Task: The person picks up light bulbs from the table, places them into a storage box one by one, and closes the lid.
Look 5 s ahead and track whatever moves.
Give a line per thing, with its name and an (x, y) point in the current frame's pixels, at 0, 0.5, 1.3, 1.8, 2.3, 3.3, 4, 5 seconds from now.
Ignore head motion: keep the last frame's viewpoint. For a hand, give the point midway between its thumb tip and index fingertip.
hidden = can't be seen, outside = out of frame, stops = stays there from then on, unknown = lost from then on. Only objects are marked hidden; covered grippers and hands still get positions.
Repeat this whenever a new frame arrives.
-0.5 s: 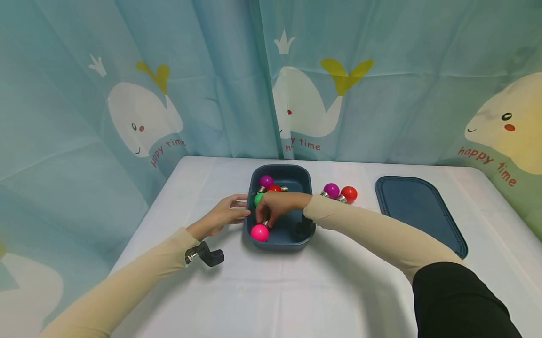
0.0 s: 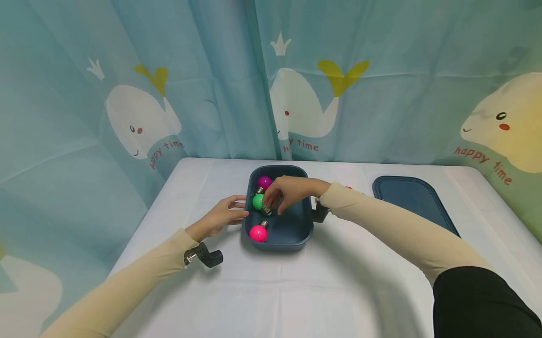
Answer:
red light bulb: (346, 194) (346, 194) (346, 194) (346, 194) (346, 194) (350, 192) (349, 167) (295, 183)
right hand: (270, 210) (299, 188) (344, 186) (350, 185) (347, 192) (351, 192) (349, 168) (295, 183)

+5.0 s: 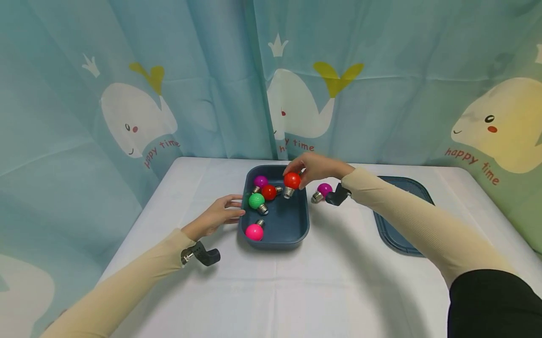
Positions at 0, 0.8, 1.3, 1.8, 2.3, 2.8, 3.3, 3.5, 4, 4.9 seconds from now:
red light bulb: (291, 182) (271, 213) (271, 225) stops
right hand: (291, 182) (269, 213) (269, 226) (271, 226) (273, 214) (292, 185) (319, 173) (324, 176) (326, 183) (324, 192)

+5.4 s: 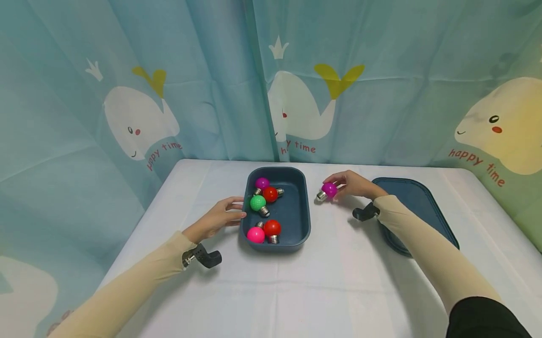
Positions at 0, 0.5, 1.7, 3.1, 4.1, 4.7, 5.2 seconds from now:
purple light bulb: (329, 191) (332, 175) (292, 180) (274, 209) (296, 217) stops
right hand: (328, 192) (332, 176) (291, 181) (274, 210) (285, 192) (314, 179) (364, 172)

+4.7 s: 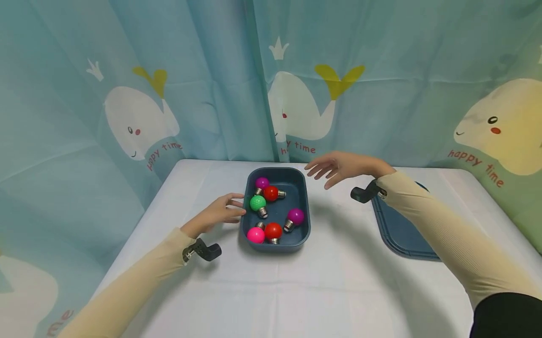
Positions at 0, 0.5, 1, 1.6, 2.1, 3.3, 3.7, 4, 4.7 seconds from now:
dark blue box lid: (409, 221) (409, 221) (409, 221) (409, 221) (409, 221) (400, 206) (394, 191) (382, 178) (342, 160)
left hand: (243, 204) (264, 171) (332, 172) (372, 197) (379, 208) (368, 197) (359, 185) (343, 175) (302, 157)
right hand: (314, 179) (363, 172) (412, 178) (444, 202) (451, 215) (426, 214) (423, 196) (411, 185) (376, 162)

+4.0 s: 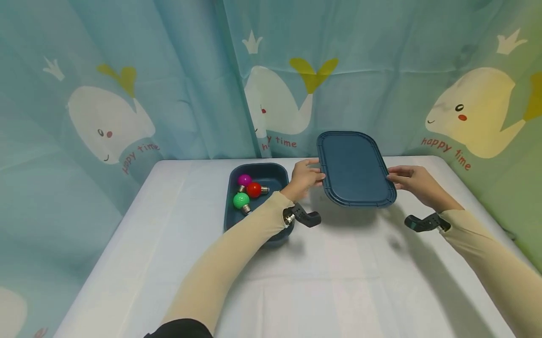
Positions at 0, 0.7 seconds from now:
dark blue box lid: (355, 169) (317, 152)
left hand: (322, 168) (281, 153)
right hand: (387, 175) (353, 154)

